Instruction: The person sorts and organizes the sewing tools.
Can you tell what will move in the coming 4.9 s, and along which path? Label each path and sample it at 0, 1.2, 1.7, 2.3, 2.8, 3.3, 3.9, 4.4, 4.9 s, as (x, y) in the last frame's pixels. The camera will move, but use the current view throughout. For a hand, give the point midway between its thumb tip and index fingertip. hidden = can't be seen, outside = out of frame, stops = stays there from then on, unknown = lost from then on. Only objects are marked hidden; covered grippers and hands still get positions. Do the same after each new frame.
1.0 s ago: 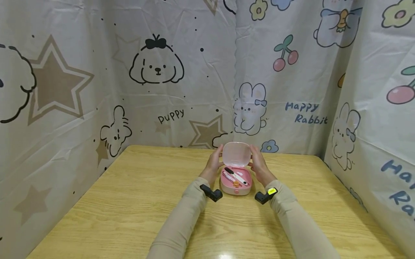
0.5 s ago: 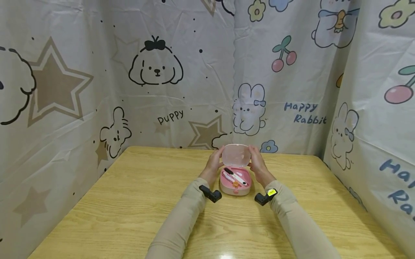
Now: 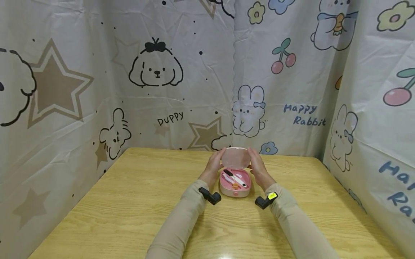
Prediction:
left hand: (225, 150) (227, 156) (227, 159) (226, 162) (226, 166) (226, 169) (226, 175) stops
right hand: (247, 148) (245, 154) (244, 158) (243, 163) (243, 166) (243, 171) (242, 175) stops

